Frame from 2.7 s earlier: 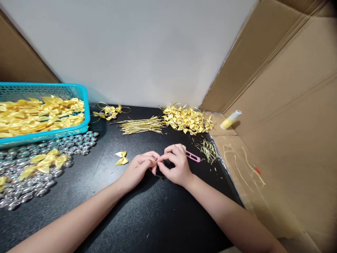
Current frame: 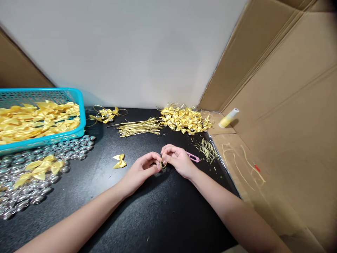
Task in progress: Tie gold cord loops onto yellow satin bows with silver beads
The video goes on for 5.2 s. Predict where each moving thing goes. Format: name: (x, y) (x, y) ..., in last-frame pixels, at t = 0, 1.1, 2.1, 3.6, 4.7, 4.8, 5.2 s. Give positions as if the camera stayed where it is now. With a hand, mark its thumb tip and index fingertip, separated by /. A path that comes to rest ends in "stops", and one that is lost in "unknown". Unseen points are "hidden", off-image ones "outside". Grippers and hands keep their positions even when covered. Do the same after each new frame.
gold cord: (163, 165) (156, 166) (156, 161) (149, 183) stops
left hand: (163, 166)/(161, 164) (162, 160)/(160, 166) (161, 161)/(162, 163) (159, 159)/(160, 162) stops
right hand: (160, 158)/(164, 159) (162, 160)/(163, 154) (167, 158)/(169, 149) (160, 160)/(162, 161) (169, 151)/(167, 150) (165, 157)/(167, 151) (159, 165)/(162, 154)

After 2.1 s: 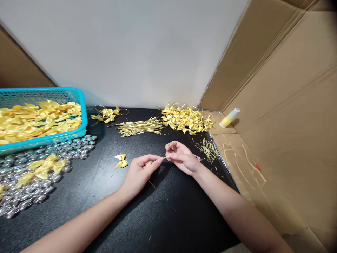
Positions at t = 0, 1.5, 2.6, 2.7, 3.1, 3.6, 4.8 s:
gold cord: (158, 160) (150, 182) stops
right hand: (169, 157)/(171, 148) (161, 160)/(164, 161) (170, 150)/(169, 149) (166, 157)/(168, 151) (161, 165)/(164, 153) (165, 158)/(169, 149) (163, 164)/(166, 154)

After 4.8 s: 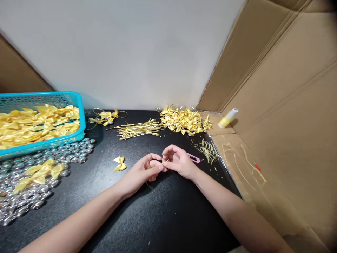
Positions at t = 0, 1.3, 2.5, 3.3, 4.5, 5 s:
gold cord: (150, 185) (151, 188) (150, 188) (159, 164) (152, 184) (153, 184)
left hand: (165, 167)/(163, 162) (163, 166)/(159, 173) (160, 164)/(156, 171) (159, 168)/(155, 173) (162, 163)/(160, 172) (162, 163)/(163, 171)
right hand: (162, 166)/(165, 156) (170, 164)/(168, 153) (164, 163)/(167, 158) (169, 158)/(171, 155) (162, 164)/(163, 163) (169, 154)/(170, 157)

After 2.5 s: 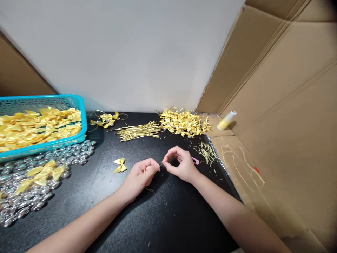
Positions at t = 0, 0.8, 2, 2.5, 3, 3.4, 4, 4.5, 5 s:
gold cord: (150, 189) (159, 166) (152, 186) stops
pink thread snips: (195, 161) (195, 161) (195, 161) (195, 161) (185, 155) (176, 160) (172, 163) stops
left hand: (160, 166)/(156, 172) (159, 169)/(155, 174) (162, 164)/(160, 173) (162, 165)/(163, 172) stops
right hand: (164, 165)/(167, 160) (169, 160)/(170, 157) (162, 165)/(162, 165) (169, 156)/(169, 158) (186, 159)/(189, 157) (179, 163)/(178, 162) (177, 166)/(175, 165) stops

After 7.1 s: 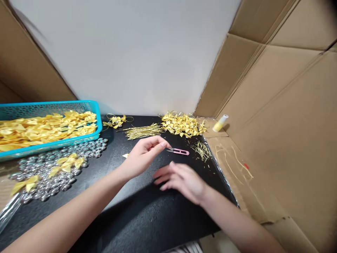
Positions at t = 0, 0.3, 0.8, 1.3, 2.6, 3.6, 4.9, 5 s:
yellow satin bow: (126, 156) (126, 156) (126, 156) (126, 156) (152, 156) (159, 164) stops
metal needle: hidden hidden hidden (161, 158) (163, 161) (165, 168) hidden hidden
left hand: (168, 144)/(169, 151) (168, 194)/(169, 205) (153, 164)/(156, 172) (164, 219)/(170, 227) (148, 154)/(152, 156) (160, 165)/(157, 164) (161, 167)/(155, 169) (161, 167)/(155, 169)
right hand: (168, 162)/(159, 173) (164, 156)/(165, 162) (162, 174)/(153, 192) (158, 164)/(162, 172) (165, 162)/(167, 168) (166, 169)/(172, 178) stops

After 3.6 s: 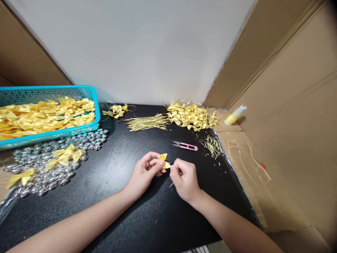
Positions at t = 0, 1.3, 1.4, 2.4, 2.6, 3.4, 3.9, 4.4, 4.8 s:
metal needle: (171, 166) hidden hidden hidden hidden hidden hidden (167, 168) (165, 161)
left hand: (166, 163)/(162, 160) (167, 165)/(160, 166) (167, 164)/(160, 165) (166, 165)/(162, 164) (166, 165)/(162, 165) (165, 165)/(162, 165) (166, 166)/(162, 168) stops
right hand: (172, 167)/(179, 178) (171, 169)/(180, 178) (171, 169)/(180, 178) (173, 169)/(180, 178) (173, 169)/(180, 178) (173, 169)/(180, 178) (172, 169)/(178, 179) (167, 172)/(169, 182) (164, 173)/(171, 168)

